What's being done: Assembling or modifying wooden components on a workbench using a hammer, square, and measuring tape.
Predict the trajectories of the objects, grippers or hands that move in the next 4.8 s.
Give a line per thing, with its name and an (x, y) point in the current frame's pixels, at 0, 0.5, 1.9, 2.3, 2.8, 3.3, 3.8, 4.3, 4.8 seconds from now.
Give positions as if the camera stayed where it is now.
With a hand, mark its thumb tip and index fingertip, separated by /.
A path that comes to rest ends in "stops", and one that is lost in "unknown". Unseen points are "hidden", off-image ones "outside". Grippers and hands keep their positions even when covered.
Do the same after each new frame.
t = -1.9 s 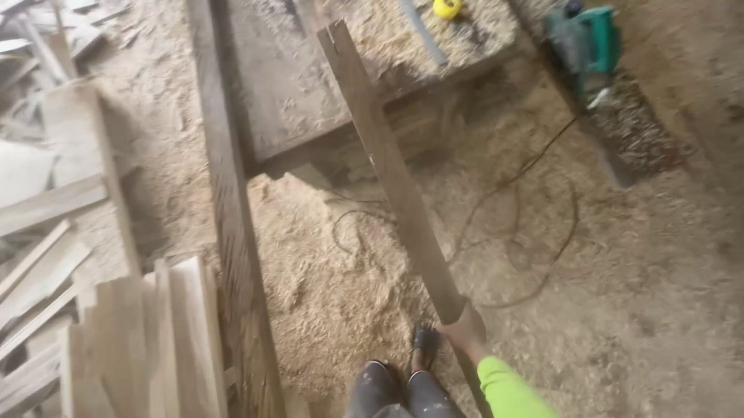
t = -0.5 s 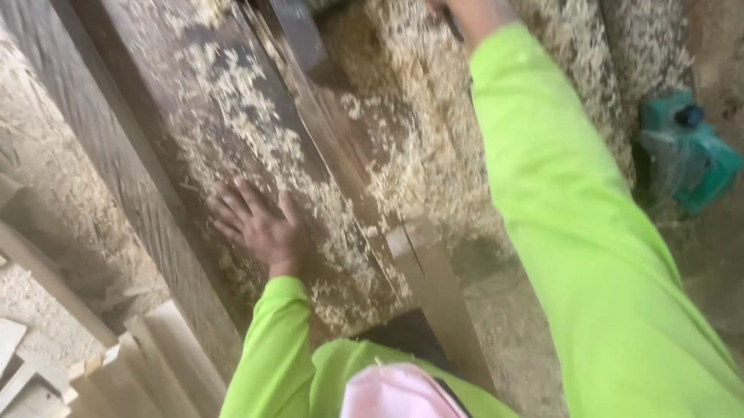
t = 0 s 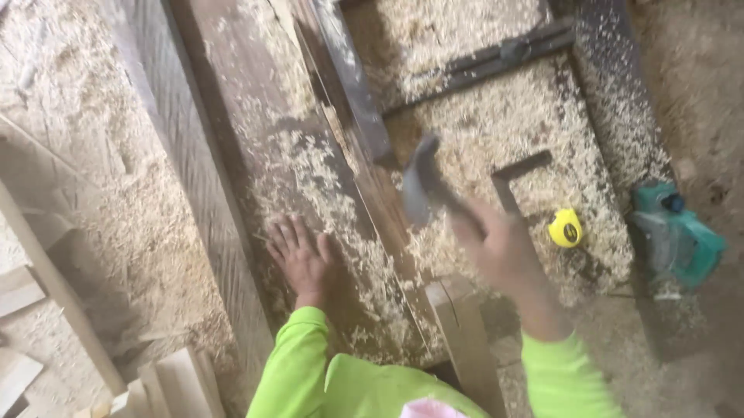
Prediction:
claw hammer: (451, 203) (370, 197) hidden (315, 230) (355, 236) (380, 216) outside outside (502, 159)
left hand: (320, 231)/(287, 213) (302, 212)/(274, 194) (303, 216)/(278, 199) (300, 220)/(276, 200) (304, 219)/(276, 199) (301, 215)/(275, 197) (303, 215)/(276, 197) stops
right hand: (456, 222)/(454, 220) (361, 214)/(368, 195) unknown

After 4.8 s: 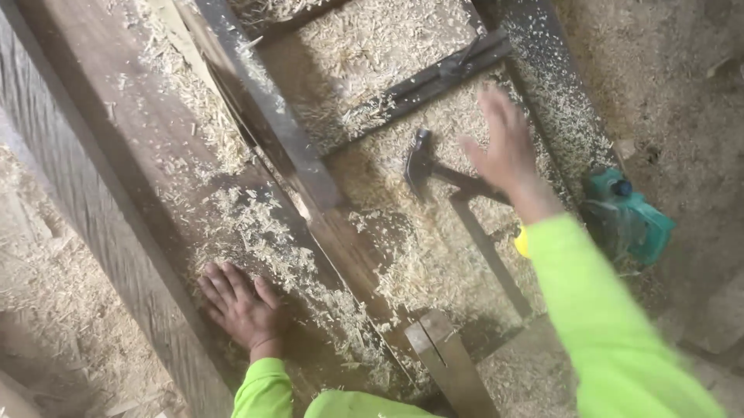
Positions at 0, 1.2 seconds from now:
right hand: (458, 139)/(477, 97) (565, 341)/(569, 319)

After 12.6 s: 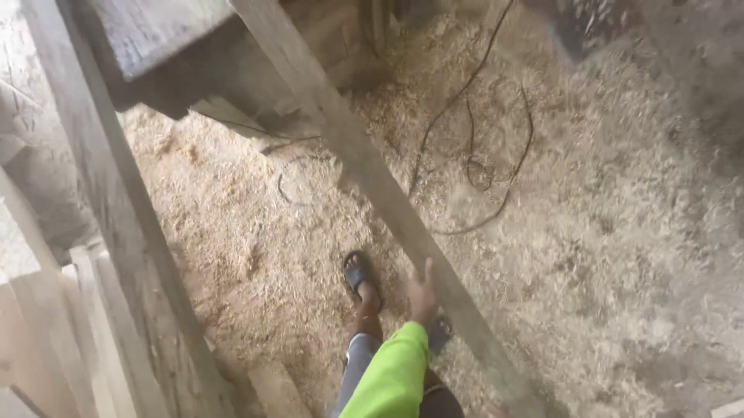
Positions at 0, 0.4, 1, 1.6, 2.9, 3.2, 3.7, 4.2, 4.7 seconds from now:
long wooden plank with a slotted end: (378, 186) (355, 138) (314, 52) (277, 23) stops
left hand: (428, 267)/(425, 260) (333, 276)/(339, 286) (285, 222)/(285, 221) (172, 65)/(178, 74) outside outside outside outside outside

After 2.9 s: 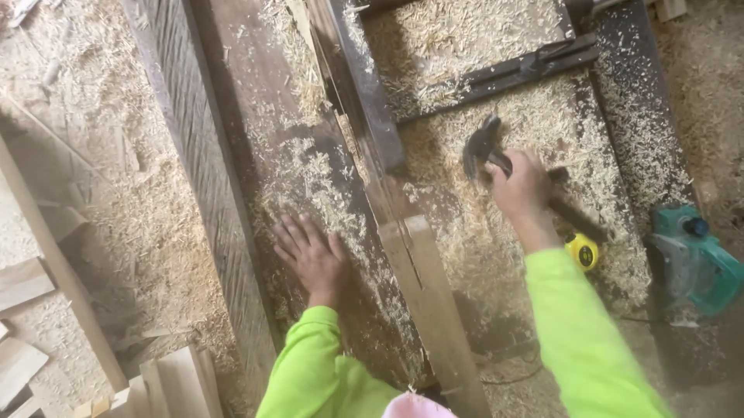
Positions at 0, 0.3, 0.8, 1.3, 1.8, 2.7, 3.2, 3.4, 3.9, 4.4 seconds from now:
claw hammer: (511, 168) (474, 182) (465, 176) (445, 189) (443, 189) (445, 190) (458, 182) (455, 183) (416, 79) (463, 109)
left hand: (329, 231)/(295, 215) (298, 181)/(268, 169) stops
right hand: (494, 172)/(500, 167) (462, 162)/(457, 166) (454, 156)/(448, 164) (431, 175)/(430, 182) (428, 176)/(426, 178) (434, 175)/(433, 172) (444, 172)/(438, 177) (445, 164)/(440, 169) (401, 49)/(395, 55) (449, 85)/(443, 96)

